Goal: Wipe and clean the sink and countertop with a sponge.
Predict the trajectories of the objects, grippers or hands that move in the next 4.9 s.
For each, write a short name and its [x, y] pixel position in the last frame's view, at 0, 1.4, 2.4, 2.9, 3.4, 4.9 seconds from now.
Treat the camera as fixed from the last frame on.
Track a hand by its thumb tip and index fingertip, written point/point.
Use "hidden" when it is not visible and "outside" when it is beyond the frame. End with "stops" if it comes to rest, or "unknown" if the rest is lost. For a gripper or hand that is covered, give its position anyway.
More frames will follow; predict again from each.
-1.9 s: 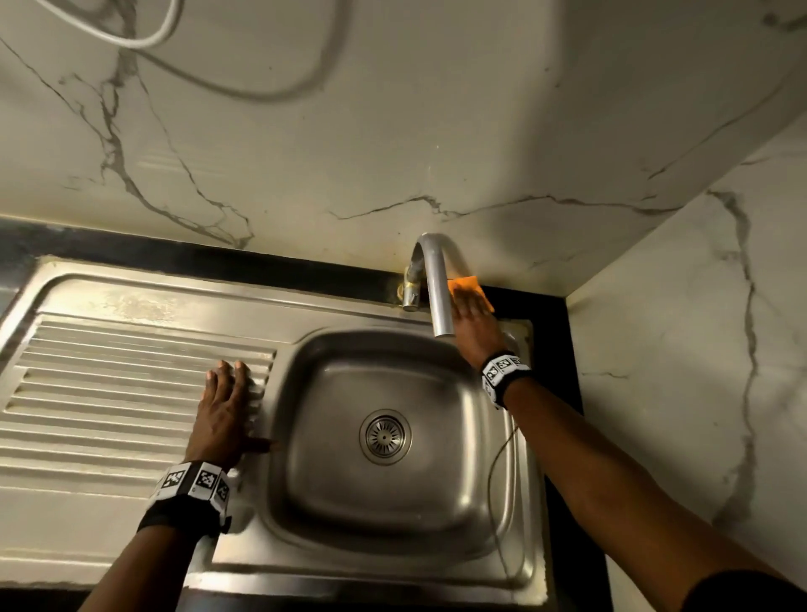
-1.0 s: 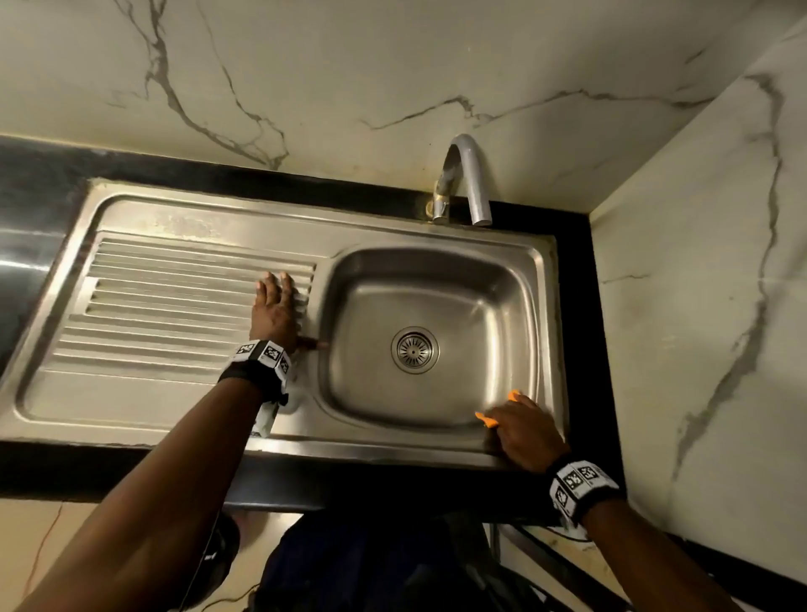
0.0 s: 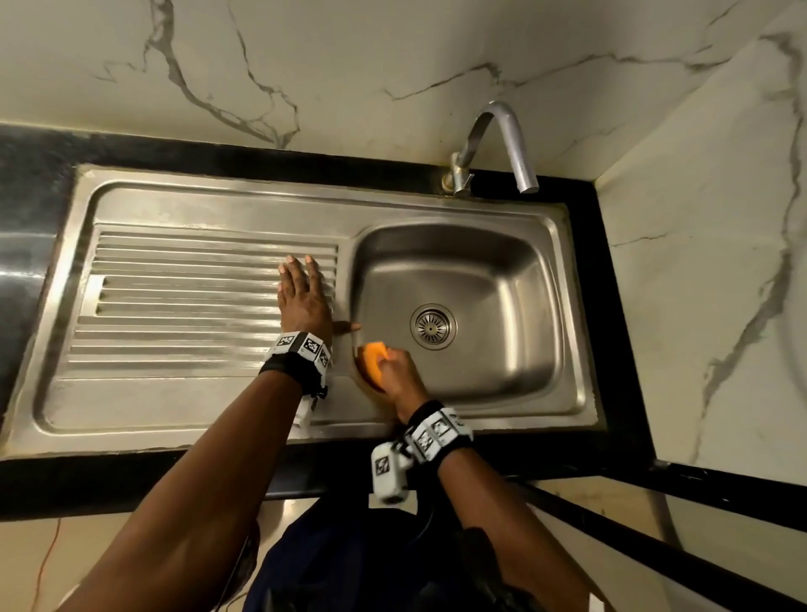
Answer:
orange sponge cloth: [373, 362] [406, 349] [388, 304] [378, 282] [362, 242] [355, 314]
left hand: [359, 328]/[304, 259] [352, 356]/[307, 261] [353, 355]/[307, 260] [341, 361]/[307, 260] [341, 313]/[309, 258] [329, 285]/[310, 249]
right hand: [376, 354]/[374, 372] [422, 344]/[410, 341] [397, 389]/[402, 390] [379, 295]/[380, 299] [345, 260]/[358, 254] [352, 334]/[352, 323]

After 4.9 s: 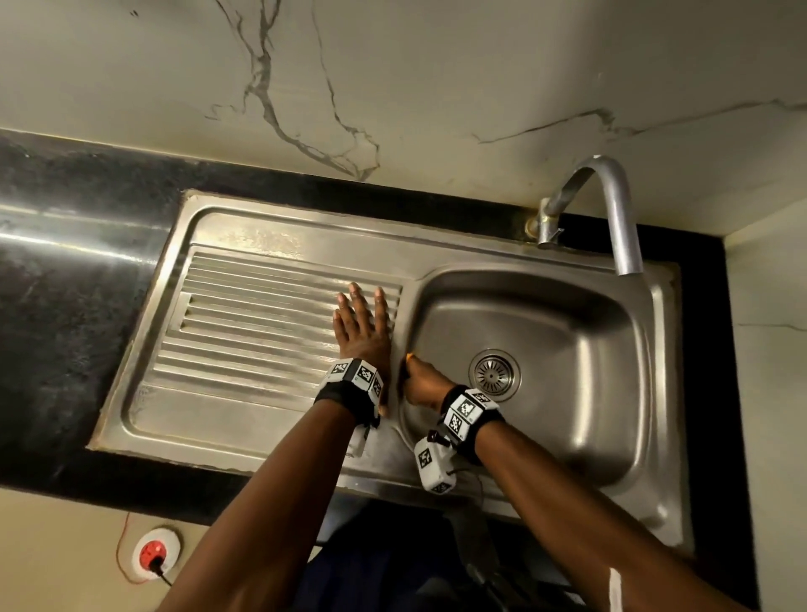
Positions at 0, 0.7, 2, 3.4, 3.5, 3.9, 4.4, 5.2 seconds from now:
orange sponge cloth: [410, 360] [450, 311] [576, 359] [601, 336] [609, 347] [602, 453] [557, 333] [571, 462]
left hand: [387, 327]/[373, 290] [395, 397]/[373, 292] [390, 408]/[372, 294] [387, 363]/[375, 297] [388, 364]/[377, 295] [384, 357]/[374, 296] [386, 372]/[376, 296] [386, 356]/[377, 294]
right hand: [403, 381]/[406, 367] [446, 300]/[440, 319] [574, 359]/[592, 358] [604, 360]/[609, 341] [613, 374]/[618, 363] [590, 473]/[611, 470] [573, 340]/[553, 331] [565, 465]/[585, 478]

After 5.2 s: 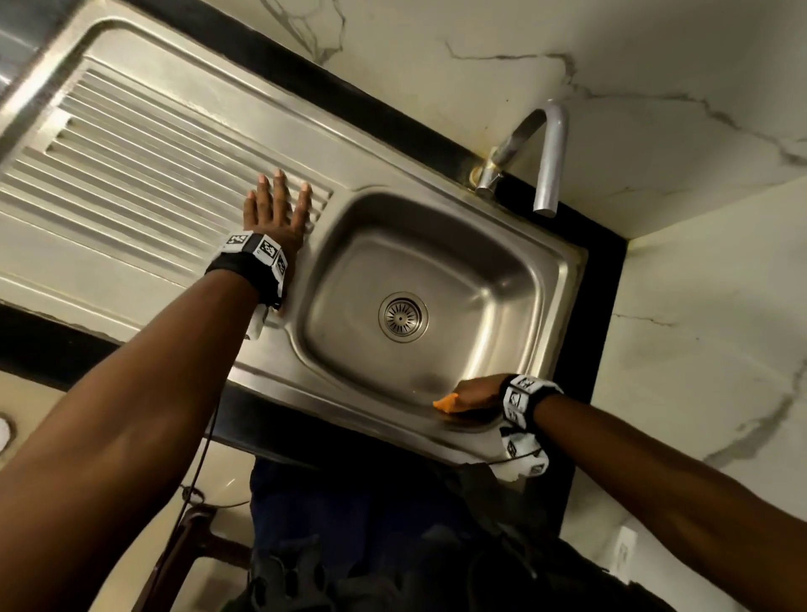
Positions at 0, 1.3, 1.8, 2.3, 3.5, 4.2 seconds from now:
orange sponge cloth: [448, 403] [436, 402] [472, 336] hidden [469, 284] [437, 236]
left hand: [297, 257]/[303, 186] [290, 267]/[301, 183] [318, 280]/[312, 165] [308, 289]/[317, 178] [307, 288]/[321, 178] [318, 282]/[317, 178]
right hand: [442, 403]/[456, 419] [429, 398]/[451, 403] [492, 337]/[488, 342] [512, 254]/[516, 251] [465, 286]/[461, 293] [424, 221]/[433, 225]

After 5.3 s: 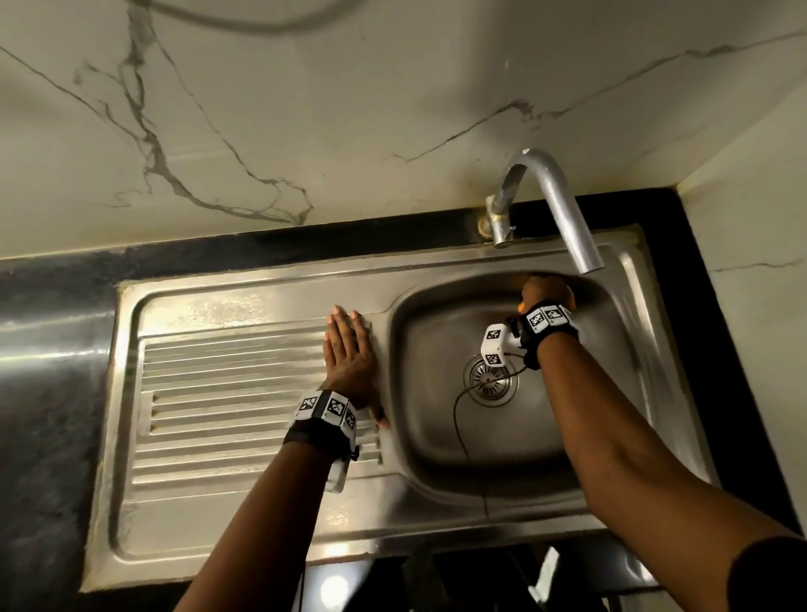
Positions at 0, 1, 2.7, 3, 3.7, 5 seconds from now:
orange sponge cloth: [545, 300] [563, 324] hidden [565, 221] [634, 338] [700, 488]
right hand: [524, 303]/[529, 299] [562, 318]/[554, 318] unknown

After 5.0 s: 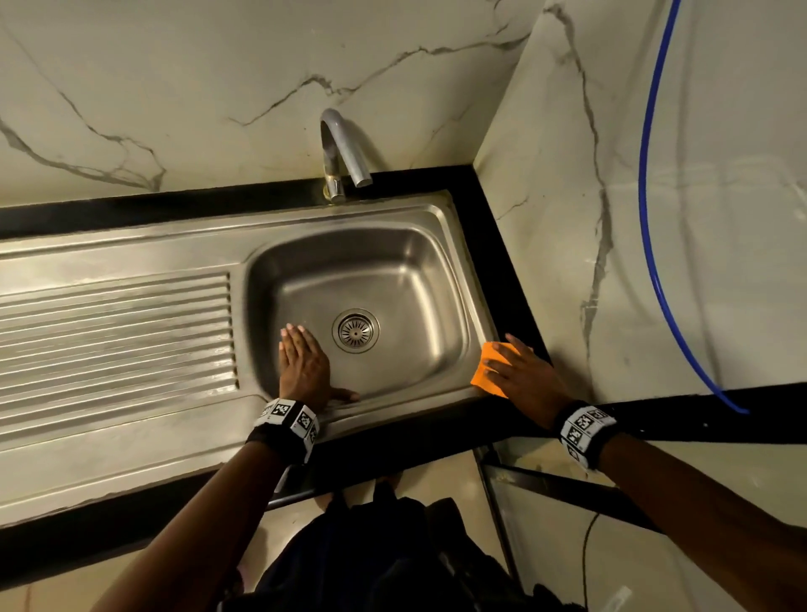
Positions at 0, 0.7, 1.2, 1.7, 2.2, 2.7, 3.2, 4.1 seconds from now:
orange sponge cloth: [494, 368] [422, 196] [386, 180] [460, 175] [415, 171] [465, 192] [474, 249] [500, 285]
left hand: [366, 400]/[299, 331] [381, 275]/[381, 241] [385, 265]/[363, 202] [385, 267]/[369, 208] [381, 259]/[370, 205] [372, 250]/[369, 200] [365, 251]/[374, 203] [455, 319]/[470, 275]
right hand: [508, 384]/[496, 379] [434, 215]/[424, 196] [398, 198]/[377, 190] [460, 204]/[462, 179] [430, 184]/[414, 178] [464, 218]/[461, 193] [487, 259]/[485, 259] [503, 309]/[496, 284]

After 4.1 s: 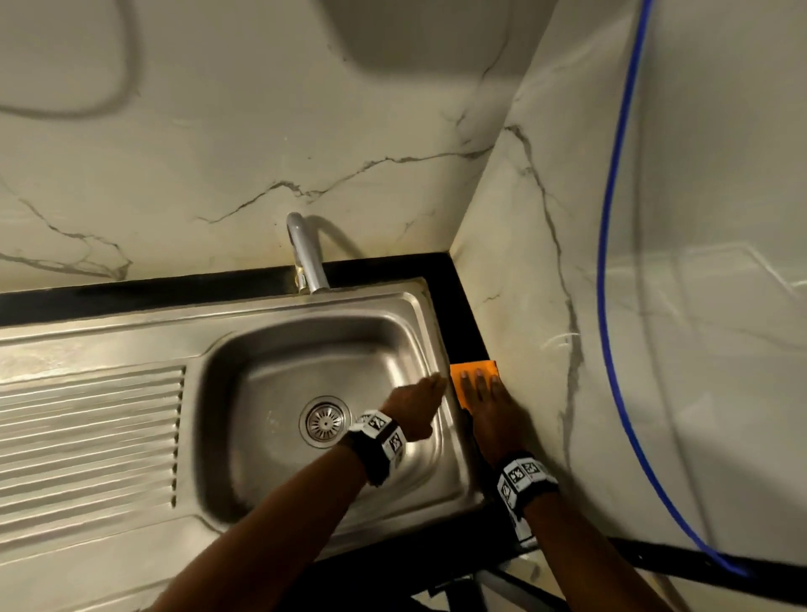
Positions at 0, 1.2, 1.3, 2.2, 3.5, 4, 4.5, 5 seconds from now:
orange sponge cloth: [474, 381] [479, 398] [481, 422] [478, 367] [524, 518] [529, 536] [503, 459] [510, 486]
left hand: [425, 422]/[442, 373] [456, 489]/[456, 430] [452, 491]/[457, 429] [439, 501]/[463, 431] [442, 503]/[458, 433] [434, 489]/[460, 429] [443, 534]/[460, 469] [421, 521]/[421, 495]
right hand: [478, 409]/[471, 380] [482, 408]/[479, 406] [493, 404]/[493, 403] [497, 386]/[479, 359] [534, 510]/[538, 510] [540, 593]/[523, 561] [528, 499]/[508, 465] [515, 543]/[508, 505]

